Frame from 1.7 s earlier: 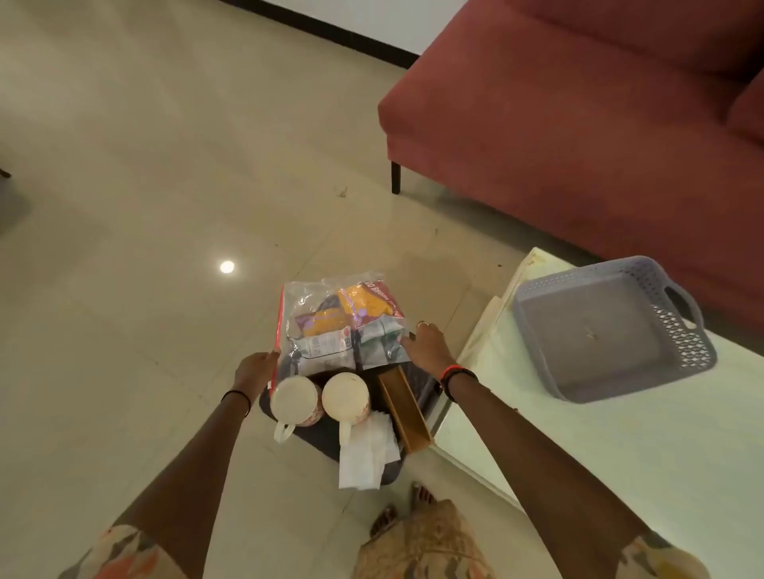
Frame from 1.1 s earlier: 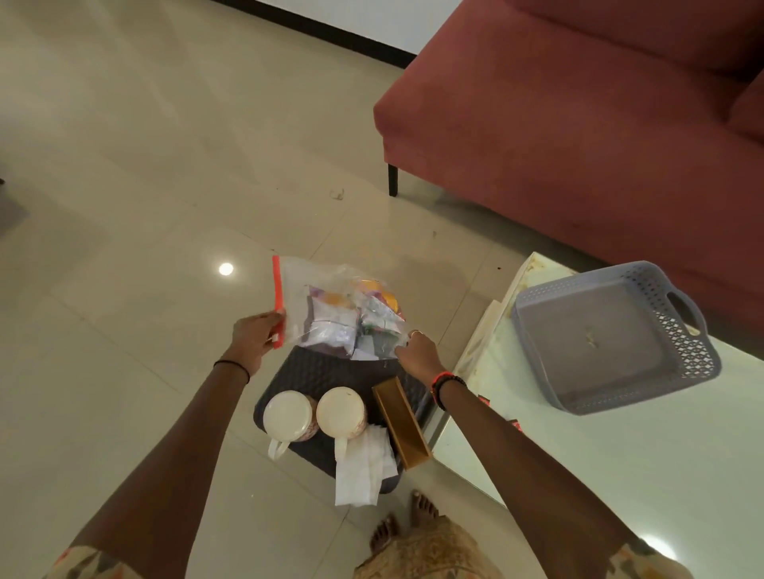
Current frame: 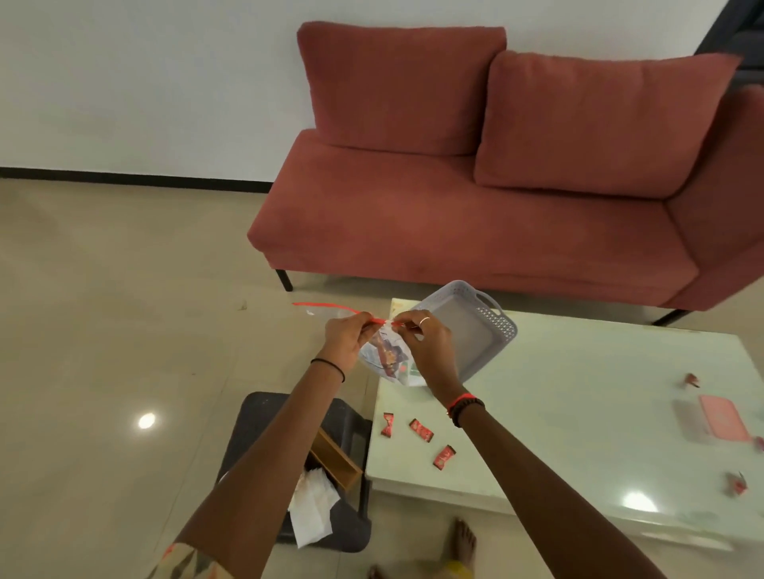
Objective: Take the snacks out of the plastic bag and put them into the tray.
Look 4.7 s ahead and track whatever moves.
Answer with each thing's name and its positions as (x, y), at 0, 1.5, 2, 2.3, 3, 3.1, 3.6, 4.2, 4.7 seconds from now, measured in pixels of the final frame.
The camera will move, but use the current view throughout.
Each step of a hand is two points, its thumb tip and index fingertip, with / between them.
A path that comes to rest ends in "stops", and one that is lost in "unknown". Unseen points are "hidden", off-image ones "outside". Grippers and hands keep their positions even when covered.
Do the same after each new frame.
clear zip bag with red seal: (382, 346) (519, 308) (537, 276) (532, 279) (540, 285) (543, 291) (547, 317) (494, 321) (452, 332)
left hand: (375, 318)/(376, 319) (507, 270)/(502, 267) (470, 296)/(462, 290) (465, 302)/(459, 298) (521, 266)/(514, 262) (525, 272)/(518, 271) (535, 275)/(542, 280) (453, 282)/(454, 285) (441, 293)/(437, 295)
right hand: (399, 326)/(399, 322) (556, 243)/(551, 242) (593, 215)/(588, 213) (582, 213)/(580, 211) (585, 219)/(587, 219) (585, 222)/(584, 220) (562, 239)/(570, 221) (556, 295)/(542, 279) (468, 315)/(459, 311)

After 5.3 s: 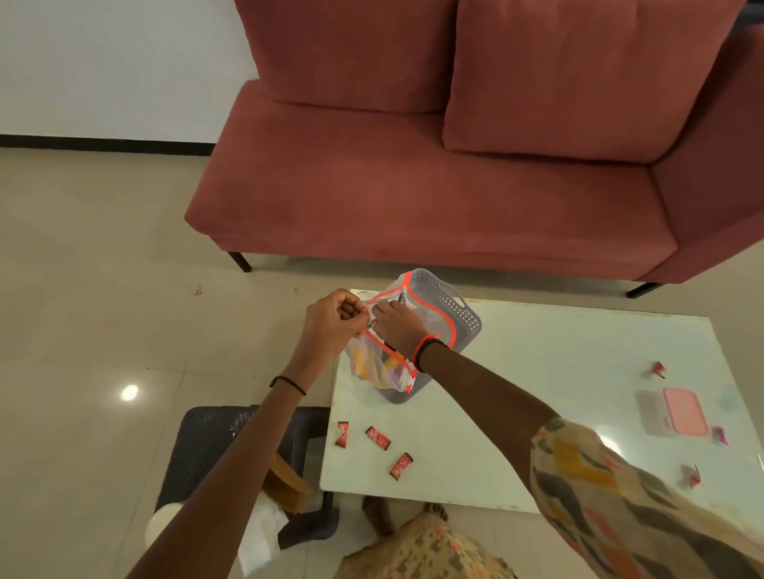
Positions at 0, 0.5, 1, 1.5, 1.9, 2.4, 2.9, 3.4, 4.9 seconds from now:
clear zip bag with red seal: (394, 346) (357, 321) (370, 277) (359, 262) (362, 269) (360, 271) (360, 291) (400, 315) (401, 310)
salted peanuts packet: hidden (358, 317) (391, 231) (435, 271) (419, 285) (425, 284) stops
white snack packet with red edges: hidden hidden hidden (363, 272) (368, 281) (364, 280) (370, 299) hidden (415, 229)
yellow and red aloo bhujia packet: hidden hidden hidden (337, 286) (344, 286) (340, 287) (342, 304) (387, 333) (387, 314)
white snack packet with green edges: hidden hidden (367, 273) (348, 264) (357, 272) (351, 272) (357, 284) (398, 307) (400, 313)
left hand: (364, 311)/(360, 312) (346, 269)/(341, 273) (341, 242)/(336, 244) (333, 240)/(331, 243) (333, 244)/(332, 247) (333, 248)/(331, 250) (344, 264)/(342, 264) (384, 287)/(382, 286) (373, 284)/(372, 283)
right hand: (383, 322)/(383, 322) (373, 296)/(363, 288) (412, 243)/(416, 225) (453, 276)/(450, 269) (441, 280)/(437, 278) (440, 275)/(440, 273) (378, 284)/(373, 287) (404, 327)/(412, 325) (447, 203)/(448, 200)

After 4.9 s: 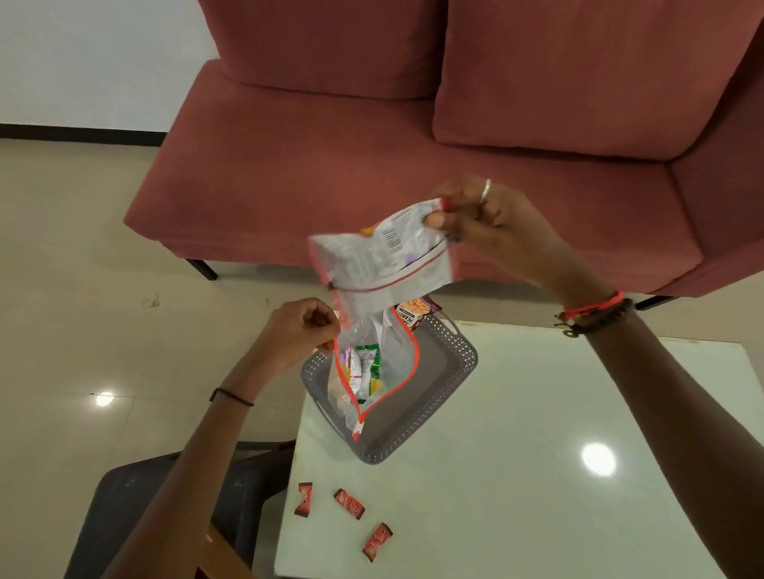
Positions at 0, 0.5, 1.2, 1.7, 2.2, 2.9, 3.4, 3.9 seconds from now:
clear zip bag with red seal: (370, 364) (342, 329) (334, 329) (346, 351) (390, 405) (377, 422) (319, 377) (288, 339)
white snack packet with red edges: (384, 260) (448, 337) (438, 334) (441, 347) stops
yellow and red aloo bhujia packet: (351, 370) (328, 341) (319, 345) (329, 360) (353, 439) (364, 406) (347, 330) (411, 310)
white snack packet with green edges: (369, 368) (346, 337) (333, 342) (348, 354) (378, 423) (349, 399) (333, 386) (293, 359)
left hand: (332, 327)/(330, 326) (301, 302)/(297, 306) (297, 301)/(295, 303) (302, 319)/(298, 322) (355, 373)/(351, 378) (343, 387)/(336, 392) (278, 342)/(274, 345) (246, 310)/(245, 313)
right hand: (432, 222)/(434, 218) (453, 315)/(449, 316) (445, 312)/(444, 303) (370, 284)/(379, 298) (366, 385)/(376, 384) (358, 384)/(360, 382) (344, 312)/(372, 301) (414, 298)/(427, 300)

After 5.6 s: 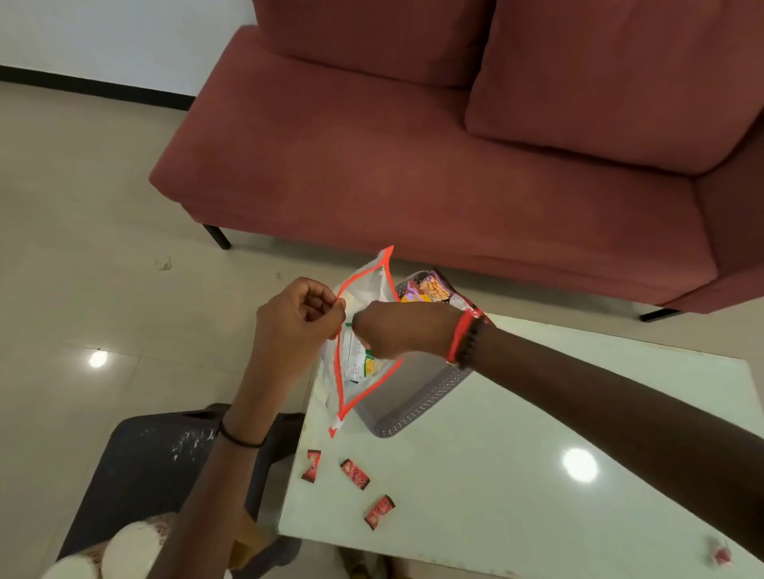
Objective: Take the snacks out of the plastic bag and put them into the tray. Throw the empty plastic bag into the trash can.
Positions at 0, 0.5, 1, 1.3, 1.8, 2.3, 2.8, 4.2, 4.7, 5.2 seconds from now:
clear zip bag with red seal: (362, 344) (417, 403) (411, 395) (377, 375) (372, 344) (372, 325) (378, 328) (471, 516) outside outside
white snack packet with green edges: (359, 358) (361, 355) (363, 352) (364, 351) (474, 254) (457, 346) (449, 341) stops
left hand: (342, 303)/(337, 306) (397, 361)/(392, 364) (380, 353)/(375, 354) (352, 326)/(346, 331) (332, 307)/(329, 312) (341, 292)/(336, 298) (351, 295)/(347, 297) (437, 471)/(435, 460) outside outside

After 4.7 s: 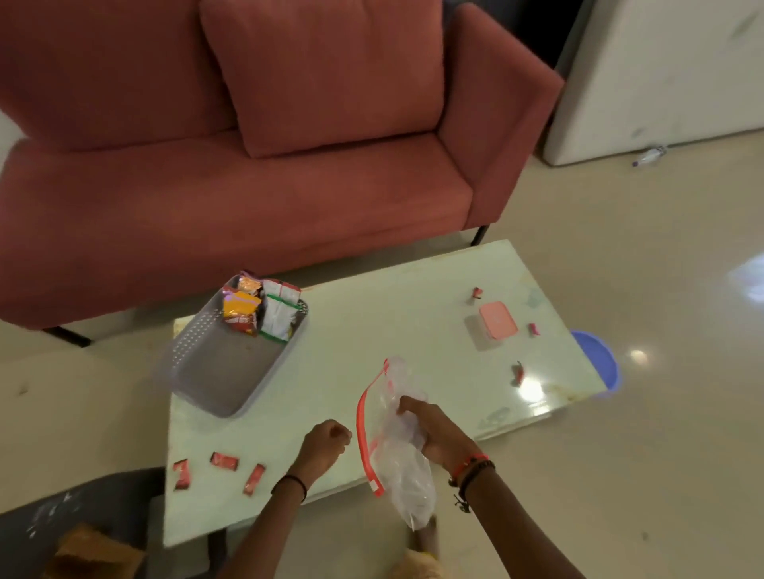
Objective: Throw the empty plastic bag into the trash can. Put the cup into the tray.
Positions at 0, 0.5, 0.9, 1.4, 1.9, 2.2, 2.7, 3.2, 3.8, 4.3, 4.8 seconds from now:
clear zip bag with red seal: (398, 442) (608, 394) (687, 361) (606, 346) (578, 358) (574, 359) (591, 351) (591, 351) hidden hidden hidden
left hand: (344, 441)/(351, 442) (556, 379)/(554, 385) (604, 346)/(598, 351) (595, 335)/(592, 333) (573, 357)/(568, 357) (571, 349)/(568, 350) (604, 326)/(603, 321) (528, 333)/(523, 330) (357, 388)/(359, 384) (214, 425)/(218, 420) (110, 490)/(116, 488)
right hand: (391, 410)/(385, 413) (621, 381)/(619, 383) (689, 351)/(696, 356) (606, 345)/(621, 348) (583, 371)/(589, 363) (571, 370)/(570, 376) (623, 352)/(620, 341) (560, 340)/(553, 324) (424, 357)/(416, 344) (307, 358)/(302, 347) (187, 421)/(179, 414)

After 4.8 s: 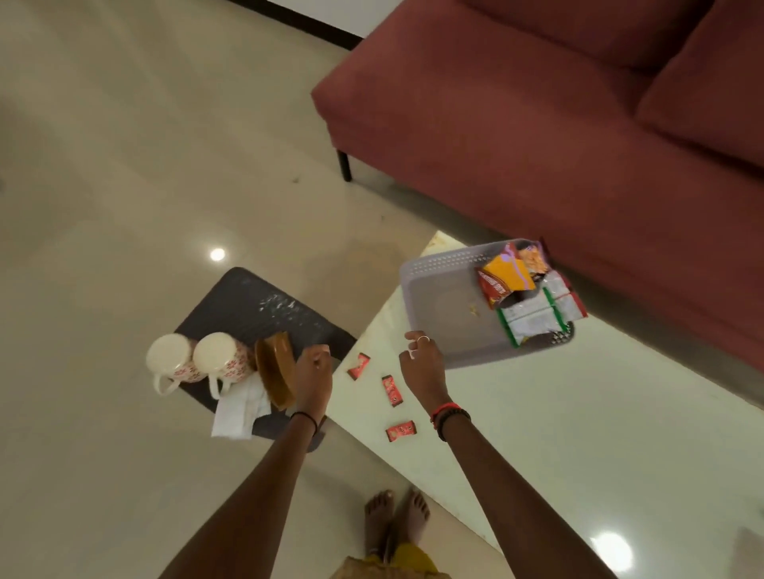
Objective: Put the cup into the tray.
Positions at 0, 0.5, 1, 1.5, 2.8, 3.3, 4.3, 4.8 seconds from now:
white patterned mug: (174, 359) (174, 359) (173, 353) (172, 352) (403, 262) (463, 281) (475, 279) (472, 277)
white patterned mug: (222, 358) (222, 358) (231, 358) (234, 361) (450, 306) (484, 328) (487, 326) (491, 327)
left hand: (324, 352)/(325, 351) (208, 350)/(215, 346) (196, 368)/(176, 326) (194, 368)/(170, 334) (408, 291)/(407, 242) (463, 305)/(467, 263) (473, 303)/(476, 257) (444, 284)/(439, 255)
right hand: (409, 356)/(404, 339) (286, 342)/(286, 327) (196, 375)/(215, 326) (194, 376)/(215, 330) (424, 298)/(470, 287) (468, 315)/(509, 313) (471, 317)/(513, 312) (472, 318)/(521, 310)

